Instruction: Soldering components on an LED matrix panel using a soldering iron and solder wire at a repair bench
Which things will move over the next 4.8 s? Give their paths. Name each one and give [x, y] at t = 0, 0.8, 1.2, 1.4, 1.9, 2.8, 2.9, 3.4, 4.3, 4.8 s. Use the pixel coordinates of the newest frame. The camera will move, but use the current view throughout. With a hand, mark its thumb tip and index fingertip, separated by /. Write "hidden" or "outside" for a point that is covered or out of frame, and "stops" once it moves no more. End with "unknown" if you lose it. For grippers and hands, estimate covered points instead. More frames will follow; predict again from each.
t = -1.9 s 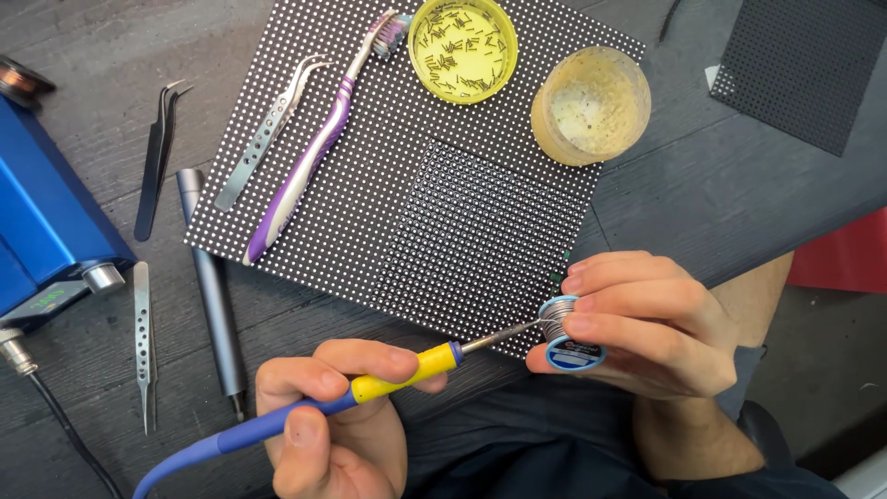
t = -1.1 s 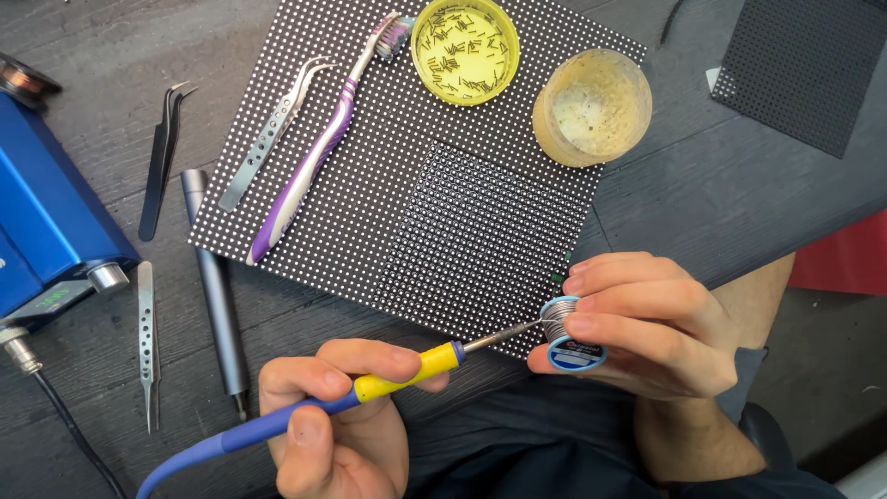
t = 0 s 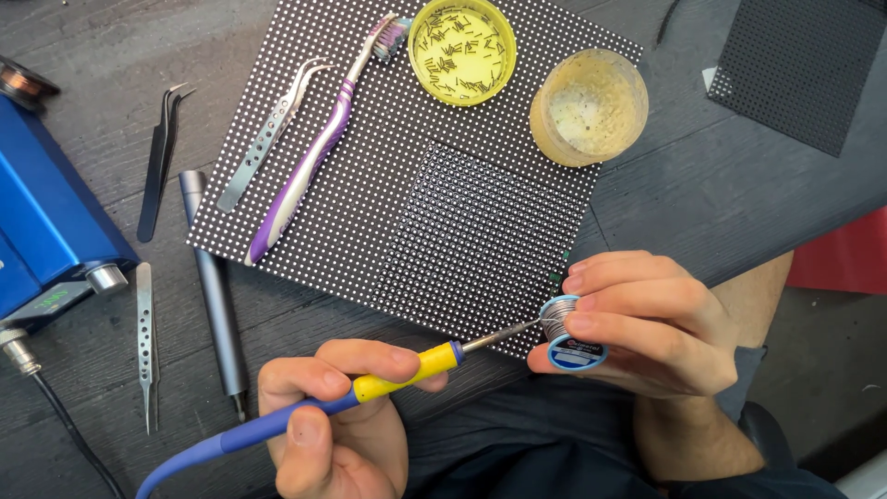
soldering iron with yellow and blue handle: [388, 378] [472, 452] [498, 453] [503, 442] [511, 443] stops
blue spool of solder wire: [571, 334] [662, 223] [664, 216] stops
left hand: [311, 414]/[342, 386] [470, 464]/[484, 475] [498, 445]/[508, 458] [497, 441]/[511, 445] [523, 463]/[526, 450] [527, 471]/[525, 454] [526, 469]/[525, 454] [527, 465]/[526, 452] [523, 463]/[525, 447] [522, 456]/[523, 445]
right hand: [539, 352]/[579, 315] [627, 223]/[656, 204] [561, 386]/[567, 361] [528, 366]/[535, 349] [521, 356]/[525, 347] [514, 352]/[517, 343] stops

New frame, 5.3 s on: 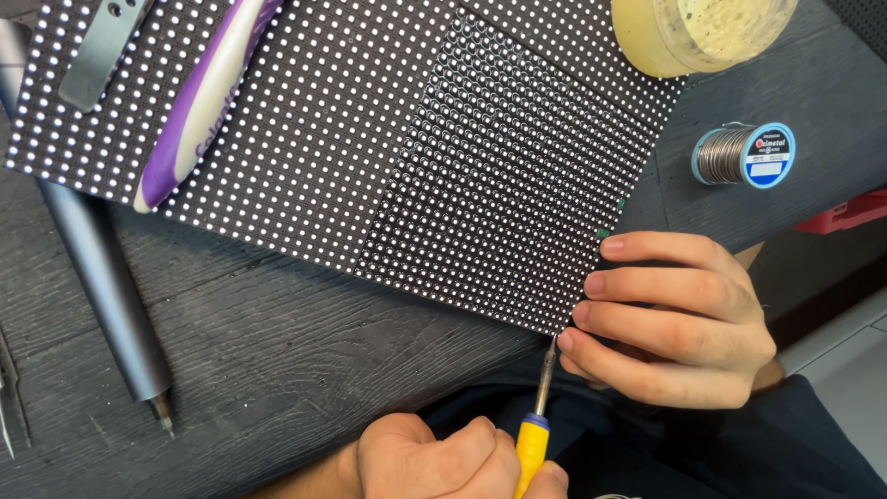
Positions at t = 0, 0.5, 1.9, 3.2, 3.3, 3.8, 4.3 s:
left hand: [547, 468]/[552, 456] [551, 475]/[551, 454] [560, 480]/[554, 457] [552, 479]/[518, 484] [526, 468]/[511, 480] [515, 431]/[528, 474] [533, 441]/[555, 460]
right hand: [561, 350]/[564, 341] [562, 353]/[564, 343] [569, 353]/[569, 338] [571, 366]/[576, 346] [576, 372]/[590, 352] [561, 394]/[579, 363] [558, 387]/[574, 359]

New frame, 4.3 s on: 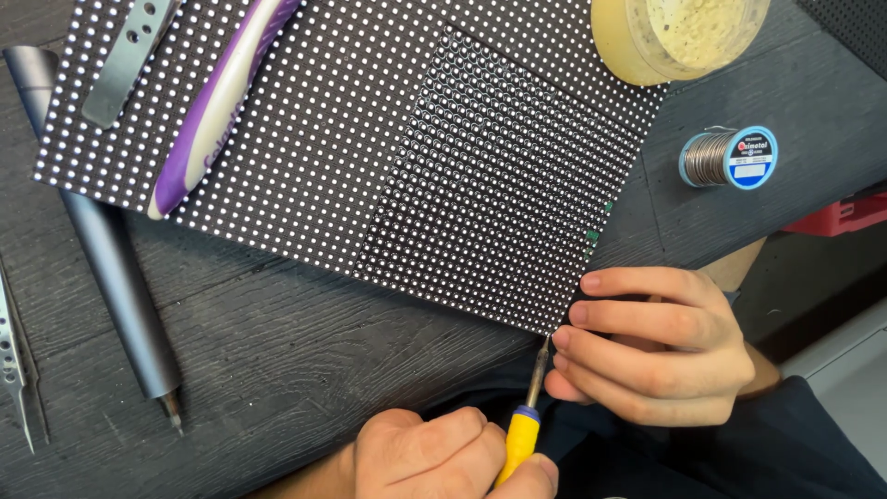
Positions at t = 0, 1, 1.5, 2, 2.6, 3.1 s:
soldering iron with yellow and blue handle: [521, 439] [524, 441] [524, 441] [523, 442] [513, 476] outside
left hand: [523, 435]/[545, 454] [520, 441]/[537, 448] [528, 449]/[541, 448] [526, 458]/[539, 447] [528, 467]/[535, 489] outside
right hand: [546, 382]/[561, 355] [546, 377]/[561, 355] [546, 376]/[561, 354] [544, 377]/[563, 354] [610, 450]/[609, 385] outside

